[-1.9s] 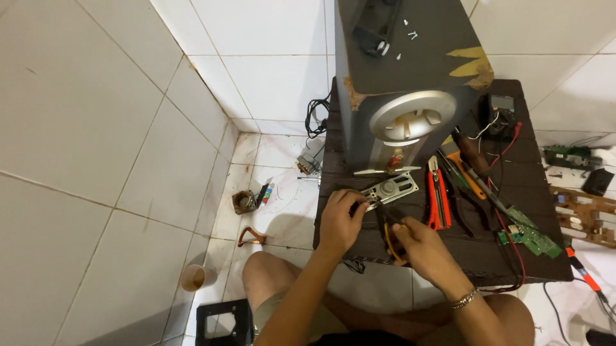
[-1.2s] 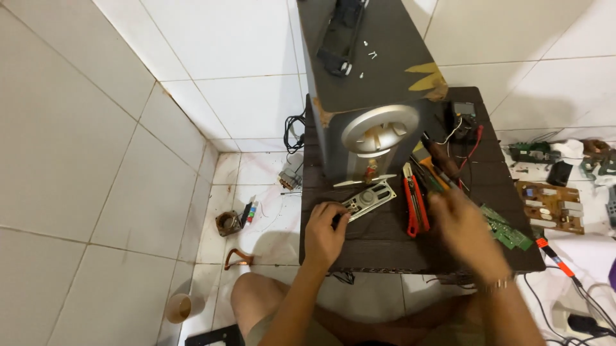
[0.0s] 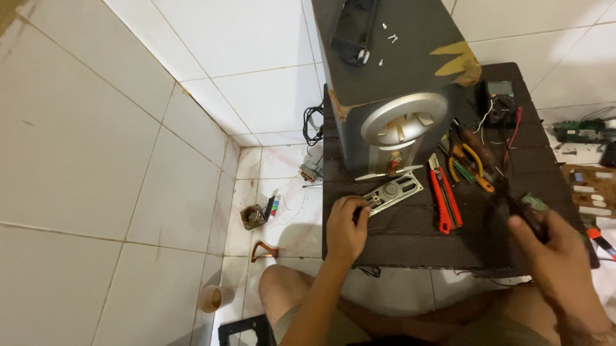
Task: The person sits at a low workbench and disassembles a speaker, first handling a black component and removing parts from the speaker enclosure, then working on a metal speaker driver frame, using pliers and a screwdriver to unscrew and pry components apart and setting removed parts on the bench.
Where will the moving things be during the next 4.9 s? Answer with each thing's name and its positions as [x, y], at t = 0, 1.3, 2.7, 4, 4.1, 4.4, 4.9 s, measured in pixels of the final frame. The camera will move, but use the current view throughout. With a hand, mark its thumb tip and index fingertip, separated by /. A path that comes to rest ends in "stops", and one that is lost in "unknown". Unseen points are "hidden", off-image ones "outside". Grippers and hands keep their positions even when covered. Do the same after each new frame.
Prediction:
oblong metal speaker driver: [392, 192] [401, 213] [400, 218] [379, 194] [379, 194] [382, 196] [383, 198]
dark long-nose pliers: [520, 210] [425, 198] [416, 206] [431, 193] stops
left hand: [369, 209]/[367, 205] [375, 224]/[375, 219] [388, 230]/[386, 226] [378, 180]/[379, 175] stops
right hand: [512, 226]/[519, 225] [393, 224]/[420, 208] [402, 241]/[414, 224] [445, 209]/[444, 200] stops

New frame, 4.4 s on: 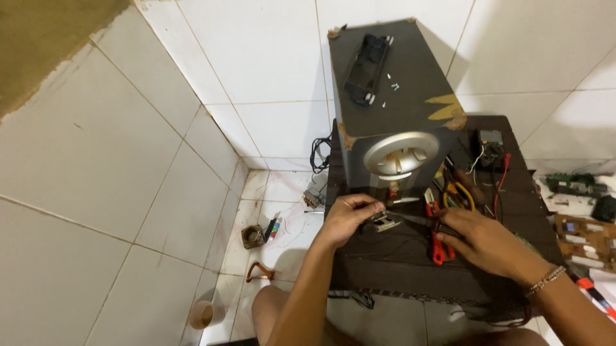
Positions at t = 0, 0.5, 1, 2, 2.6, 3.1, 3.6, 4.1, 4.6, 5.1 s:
oblong metal speaker driver: [383, 221] [384, 223] [372, 221] [403, 235] [406, 240] [395, 227] [392, 225] [390, 227] [389, 226] [380, 222]
dark long-nose pliers: [426, 222] [427, 226] [439, 221] [426, 284] [436, 284] [430, 280] [429, 279] [426, 279] [425, 279] [415, 272]
left hand: [382, 208]/[383, 206] [380, 210]/[382, 206] [362, 213]/[363, 213] [389, 246]/[393, 251] [390, 217]/[409, 230] [377, 218]/[393, 220] [375, 218]/[387, 219] [373, 218]/[392, 220] [370, 217]/[386, 218] [362, 214]/[381, 215]
right hand: [442, 239]/[441, 231] [440, 242]/[441, 231] [450, 244]/[452, 234] [429, 305]/[430, 302] [438, 304]/[434, 290] [437, 301]/[433, 300] [438, 301]/[433, 296] [435, 301]/[430, 300] [434, 298]/[429, 295] [424, 289]/[426, 289]

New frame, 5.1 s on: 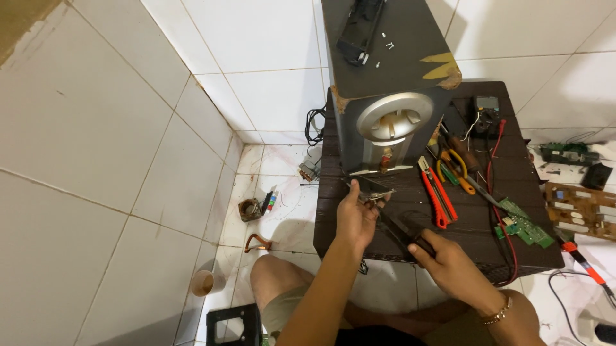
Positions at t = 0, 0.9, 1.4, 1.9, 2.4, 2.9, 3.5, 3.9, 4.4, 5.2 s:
oblong metal speaker driver: [372, 188] [361, 185] [362, 184] [361, 184] [362, 188] [361, 188] [360, 187] [358, 188] [360, 188] [366, 190]
dark long-nose pliers: [404, 235] [396, 228] [395, 231] [393, 233] [392, 234] [393, 235] [394, 234] [394, 234] [391, 233] [395, 240]
left hand: [353, 181]/[372, 182] [338, 169]/[361, 175] [339, 168]/[361, 175] [338, 167]/[362, 175] [338, 169]/[363, 179] [337, 170]/[361, 177] [335, 170]/[359, 174] [334, 171]/[359, 176] [335, 171]/[360, 177] [344, 169]/[361, 177]
right hand: [413, 251]/[415, 251] [404, 241]/[407, 244] [401, 243]/[398, 243] [399, 245]/[401, 254] [399, 249]/[398, 251] [400, 248]/[395, 248] [402, 249]/[401, 253] [401, 248]/[403, 254] [398, 246]/[399, 253] [396, 245]/[399, 259]

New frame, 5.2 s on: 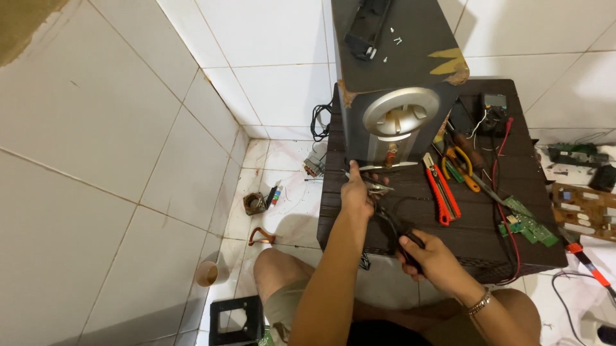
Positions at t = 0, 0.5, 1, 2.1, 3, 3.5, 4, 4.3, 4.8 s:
oblong metal speaker driver: [372, 185] [373, 185] [373, 185] [344, 184] [350, 182] [353, 184] [348, 183] [352, 180] [353, 181]
yellow-handled cutting pliers: [454, 157] [454, 157] [454, 157] [454, 157] hidden hidden [446, 141] [414, 216] [396, 237]
dark long-nose pliers: [400, 235] [399, 236] [396, 231] [425, 188] [398, 196] stops
left hand: [351, 163]/[368, 172] [352, 162]/[369, 171] [349, 164]/[368, 173] [317, 167]/[343, 174] [322, 173]/[347, 169] [323, 173]/[346, 170] [319, 177]/[345, 172] [322, 175]/[345, 161] [326, 178]/[346, 167]
right hand: [402, 239]/[404, 254] [404, 242]/[404, 255] [403, 245]/[406, 259] [430, 205]/[442, 202] [450, 147]/[460, 146] [444, 158]/[453, 148] [477, 134]/[485, 132] [439, 221]/[429, 217] [388, 249]/[391, 243]

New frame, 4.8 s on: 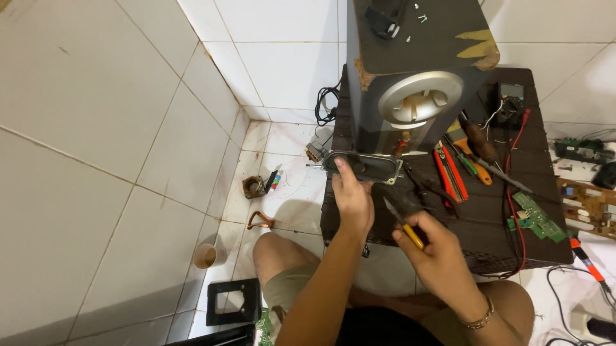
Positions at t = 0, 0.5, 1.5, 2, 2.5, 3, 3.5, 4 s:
oblong metal speaker driver: [364, 167] [362, 168] [379, 170] [373, 166] [374, 167] [372, 168] [371, 166] [376, 167]
yellow-handled cutting pliers: [406, 226] [424, 203] [406, 202] [407, 197] [406, 200] [408, 207] stops
left hand: [337, 163]/[356, 153] [330, 162]/[349, 154] [350, 149]/[359, 149] [339, 151]/[354, 147] [340, 150]/[357, 146] [344, 152]/[366, 152] [340, 151]/[371, 152] [342, 150]/[365, 148]
right hand: [398, 238]/[401, 232] [430, 213]/[437, 210] [407, 209]/[418, 211] [409, 206]/[417, 206] [408, 209]/[419, 213] [403, 214]/[411, 231] [405, 210]/[413, 233] [413, 208]/[421, 226]

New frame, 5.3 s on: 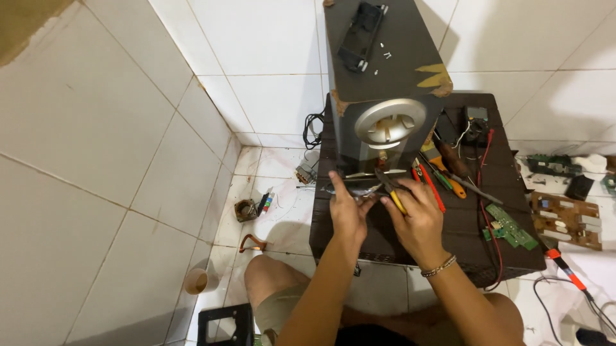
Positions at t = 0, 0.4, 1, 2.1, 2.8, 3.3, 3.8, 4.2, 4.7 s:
oblong metal speaker driver: [360, 190] [365, 181] [365, 188] [422, 187] [449, 172] [429, 176] [402, 196] [391, 199] [362, 182]
yellow-handled cutting pliers: [393, 194] [409, 193] [397, 195] [433, 201] [465, 180] [443, 184] [420, 198] [403, 208] [384, 219]
left hand: [330, 170]/[349, 182] [364, 172]/[348, 170] [347, 157]/[349, 166] [398, 213]/[394, 211] [394, 222]/[393, 221] [403, 199]/[408, 191] [402, 198]/[398, 195] [408, 225]/[393, 183] [360, 181]/[356, 176]
right hand: [383, 196]/[391, 194] [396, 193]/[396, 203] [388, 200]/[388, 195] [417, 191]/[420, 190] [463, 172]/[459, 170] [436, 174]/[433, 177] [421, 184]/[412, 183] [408, 187]/[390, 192] [398, 222]/[385, 228]

